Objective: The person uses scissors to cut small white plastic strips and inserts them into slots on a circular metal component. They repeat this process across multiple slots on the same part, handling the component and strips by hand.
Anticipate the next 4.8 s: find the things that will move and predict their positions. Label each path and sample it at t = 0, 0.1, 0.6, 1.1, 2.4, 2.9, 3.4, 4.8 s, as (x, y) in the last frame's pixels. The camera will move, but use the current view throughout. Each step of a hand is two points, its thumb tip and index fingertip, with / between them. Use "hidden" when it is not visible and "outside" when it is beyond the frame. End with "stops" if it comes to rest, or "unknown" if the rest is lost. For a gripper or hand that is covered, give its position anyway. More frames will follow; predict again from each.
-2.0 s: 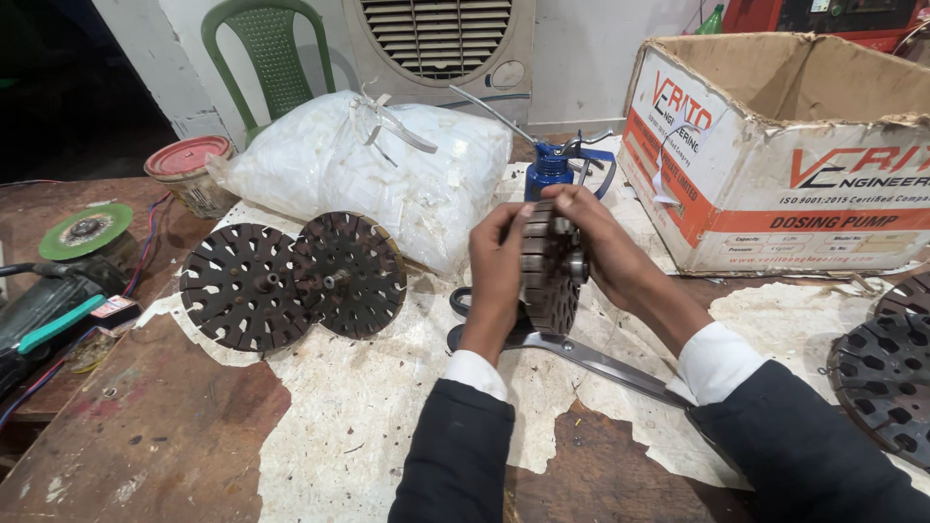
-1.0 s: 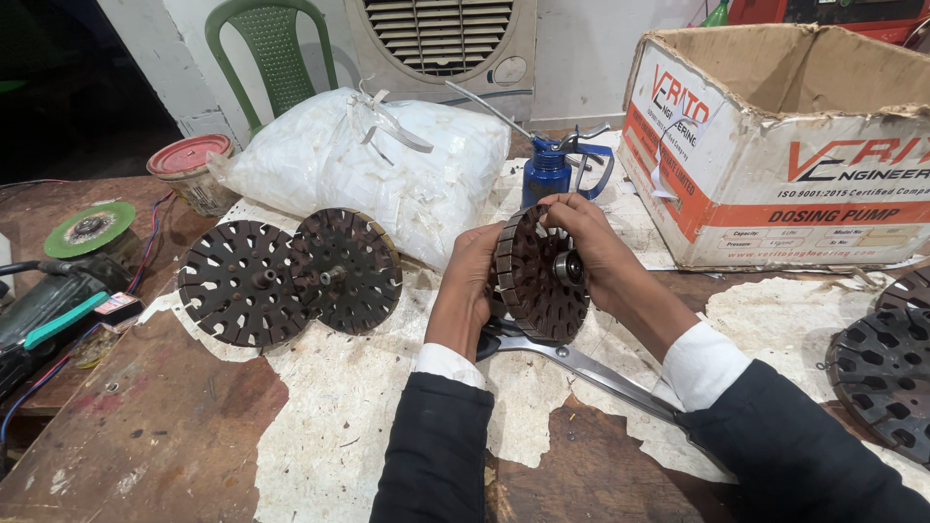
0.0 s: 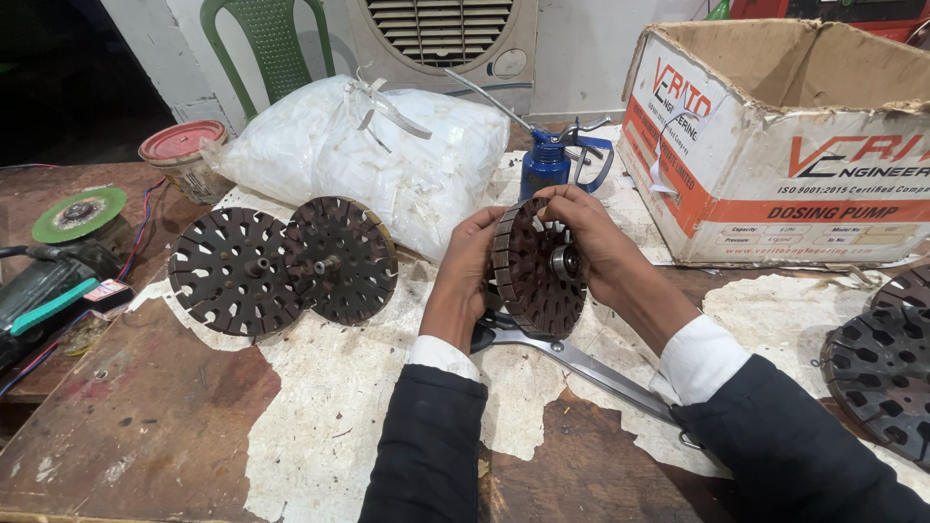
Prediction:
dark slotted metal stator disc with bearing: (541, 269) (540, 269) (540, 266) (547, 262) (545, 267) (542, 268) (549, 257) (512, 222)
small folded white plastic strip: (538, 222) (538, 222) (539, 220) (547, 210) (540, 219) (545, 216) hidden (537, 187)
left hand: (514, 221)/(522, 215) (510, 218)/(518, 214) (511, 218)/(526, 220) (526, 229)/(534, 223) (525, 236)/(528, 216) (518, 224)/(533, 215) (546, 232)/(548, 207) (536, 193)/(531, 186)
right hand: (544, 211)/(539, 200) (543, 212)/(538, 200) (548, 223)/(539, 200) (553, 216)/(555, 205) (539, 230)/(551, 222) (541, 224)/(553, 210) (562, 204)/(573, 204) (550, 191)/(547, 194)

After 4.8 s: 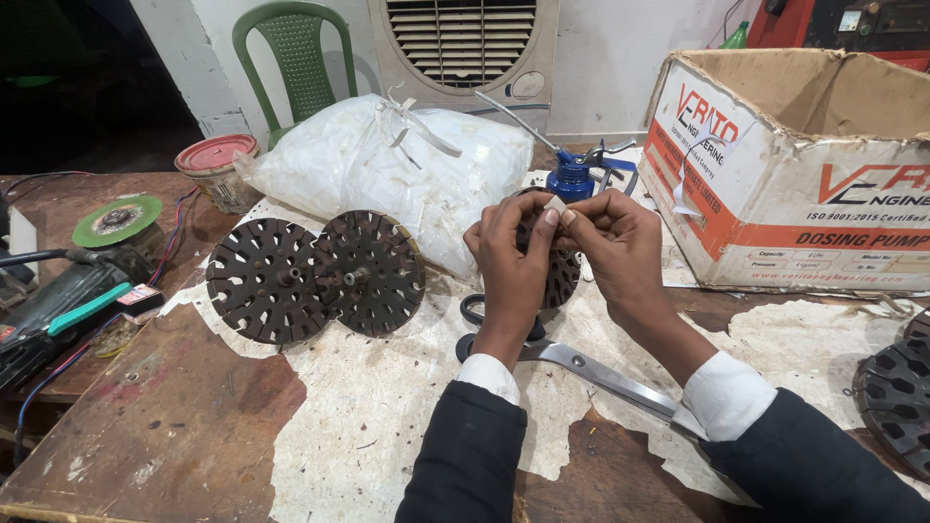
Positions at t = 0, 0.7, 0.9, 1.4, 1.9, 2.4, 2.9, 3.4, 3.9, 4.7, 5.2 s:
large black-handled scissors: (577, 362) (583, 367) (571, 328) (601, 252) (561, 245) (515, 244) (512, 224) (524, 221) (543, 212) (553, 225) (551, 228)
small folded white plastic strip: (557, 208) (526, 201) (507, 199) (533, 202) (557, 226) (479, 212) (457, 204) (473, 206) (491, 198) (477, 212) (479, 210)
left hand: (557, 214)/(551, 206) (525, 201)/(527, 206) (503, 200)/(506, 200) (525, 200)/(524, 202) (561, 232)/(559, 225) (477, 211)/(481, 204) (447, 207)/(461, 198) (463, 210)/(472, 207) (483, 200)/(488, 198) (483, 214)/(485, 203) (487, 207)/(490, 204)
right hand: (569, 212)/(566, 214) (568, 376)/(577, 348) (595, 341)/(588, 316) (608, 268)/(594, 250) (572, 260)/(576, 250) (575, 300)/(534, 260) (578, 281)/(578, 257) (539, 261)/(559, 236) (578, 274)/(561, 218) (571, 318)/(579, 223) (573, 309)/(578, 239)

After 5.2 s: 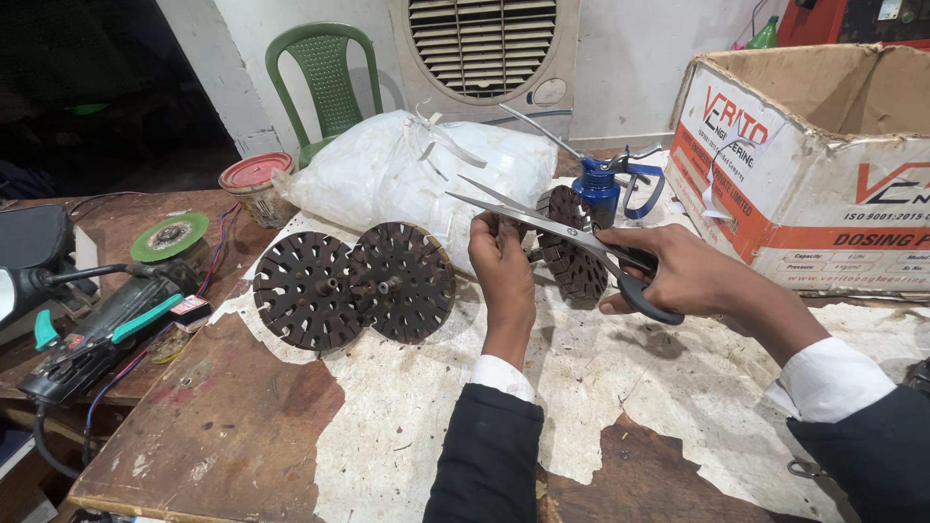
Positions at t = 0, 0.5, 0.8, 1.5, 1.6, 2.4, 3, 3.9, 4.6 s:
large black-handled scissors: (574, 234) (577, 234) (573, 237) (574, 234) (575, 234) (580, 226) (595, 237) (642, 254) (642, 254)
small folded white plastic strip: (503, 218) hidden hidden hidden hidden (536, 213) (534, 210) (582, 220) (574, 222)
left hand: (510, 215)/(513, 211) (510, 217)/(514, 211) (508, 217)/(513, 209) (521, 213)/(525, 214) (522, 212)/(526, 213) (531, 207)/(534, 206) (530, 209)/(530, 208) (577, 222)/(574, 215) (565, 220)/(566, 220)
right hand: (598, 313)/(602, 243) (594, 319)/(599, 247) (594, 317)/(588, 247) (595, 316)/(596, 242) (597, 315)/(601, 245) (602, 311)/(601, 233) (642, 300)/(604, 250) (601, 273)/(585, 216) (588, 232)/(570, 220)

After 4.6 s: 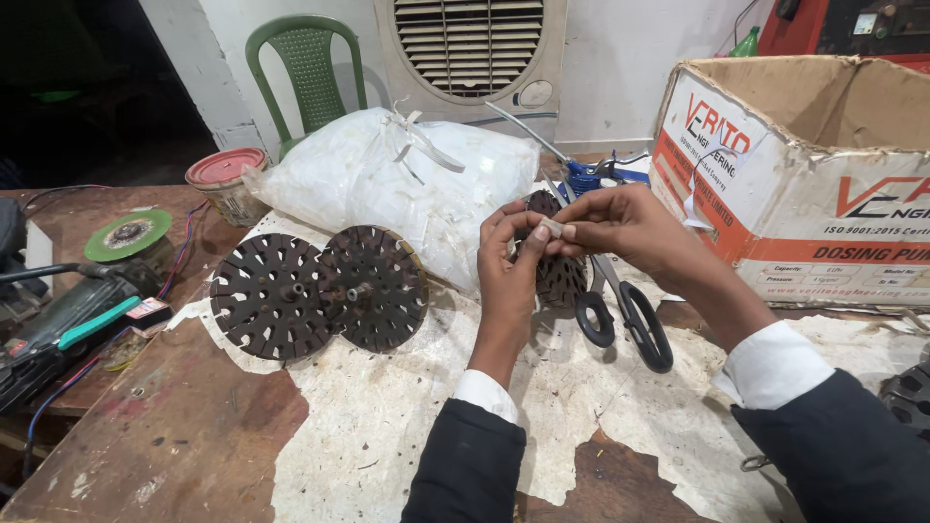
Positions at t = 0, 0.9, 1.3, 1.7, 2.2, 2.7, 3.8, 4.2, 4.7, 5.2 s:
dark slotted metal stator disc with bearing: (554, 253) (543, 270) (556, 270) (556, 271) (548, 274) (542, 275) (544, 275) stops
small folded white plastic strip: (552, 228) (574, 224) (566, 228) (560, 228) (556, 235) (538, 239) (539, 236) (533, 239) (533, 239) (543, 238)
left hand: (544, 226)/(545, 225) (530, 237)/(523, 211) (548, 240)/(545, 212) (547, 240)/(547, 213) (529, 248)/(535, 217) (545, 240)/(515, 225) (536, 235)/(523, 225) (484, 211)/(517, 221) (510, 215)/(524, 223) (545, 244)/(536, 233)
right hand: (566, 239)/(549, 225) (583, 224)/(585, 221) (576, 228)/(575, 222) (567, 227)/(568, 225) (562, 255)/(570, 227) (546, 278)/(551, 229) (544, 285)/(556, 228) (554, 234)/(551, 233) (567, 223)/(557, 231) (569, 221)/(557, 232)

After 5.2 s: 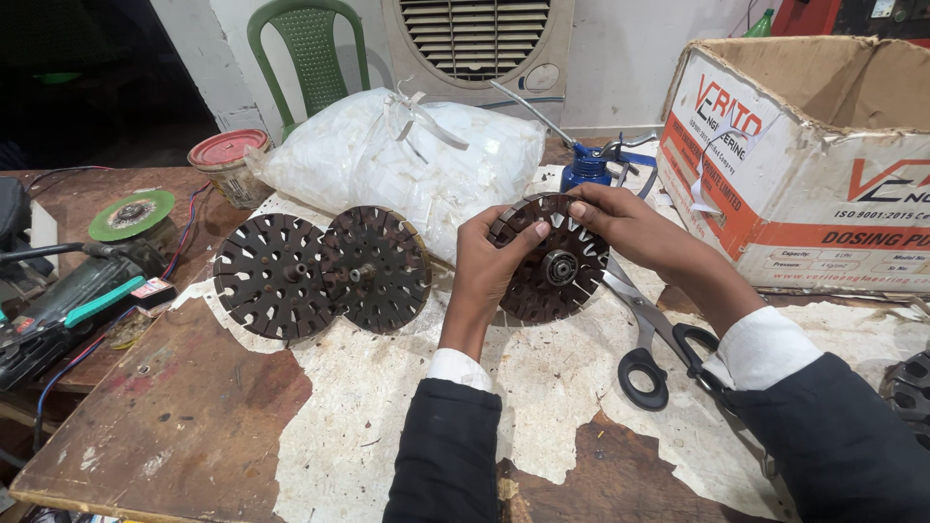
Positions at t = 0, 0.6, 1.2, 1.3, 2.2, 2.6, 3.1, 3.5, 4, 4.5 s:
left hand: (545, 228)/(537, 217) (544, 229)/(527, 216) (490, 192)/(522, 207) (488, 190)/(521, 204) (484, 186)/(536, 208) (490, 189)/(529, 212) (498, 188)/(540, 223) (498, 188)/(541, 224) (504, 187)/(542, 221) (491, 191)/(520, 200)
right hand: (570, 206)/(559, 216) (568, 208)/(557, 213) (569, 206)/(556, 210) (568, 206)/(557, 209) (553, 219)/(567, 202) (552, 220)/(560, 197) (552, 223)/(562, 194) (549, 222)/(568, 189) (550, 221)/(567, 193) (545, 219)/(555, 195)

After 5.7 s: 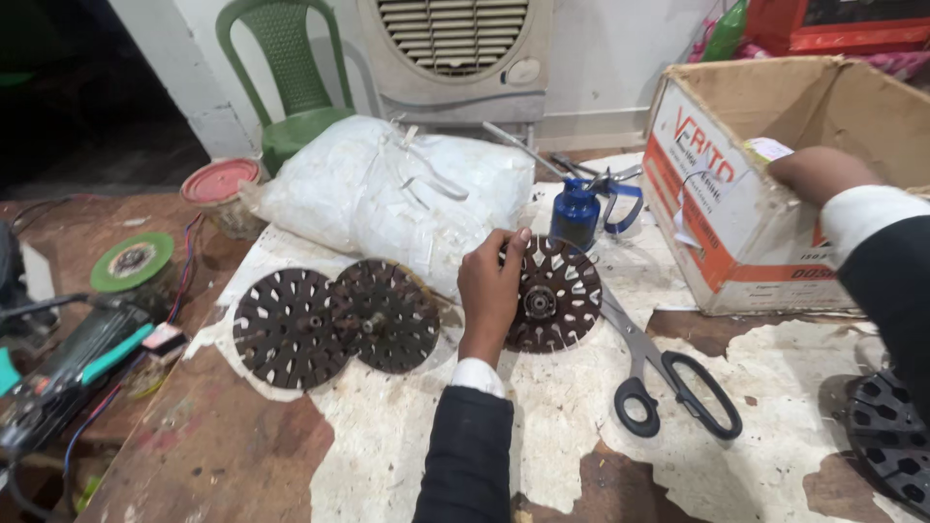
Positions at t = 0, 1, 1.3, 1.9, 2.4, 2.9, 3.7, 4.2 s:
dark slotted metal stator disc with bearing: (543, 295) (566, 282) (566, 279) (562, 281) (565, 280) (567, 280) stops
flat white plastic strip: hidden hidden hidden hidden (819, 48) (630, 166) (552, 212) (551, 215)
left hand: (526, 230)/(521, 244) (542, 219)/(536, 232) (543, 216)/(535, 231) (532, 215)/(531, 227) (535, 214)/(531, 228) (539, 216)/(537, 215) (547, 224)/(548, 212) (535, 217)/(542, 211)
right hand: (754, 185)/(756, 180) (737, 149)/(748, 133) (733, 139)/(744, 127) (726, 150)/(747, 138) (822, 44)/(803, 58) (645, 157)/(624, 156) (561, 203)/(557, 209) (566, 214)/(562, 209)

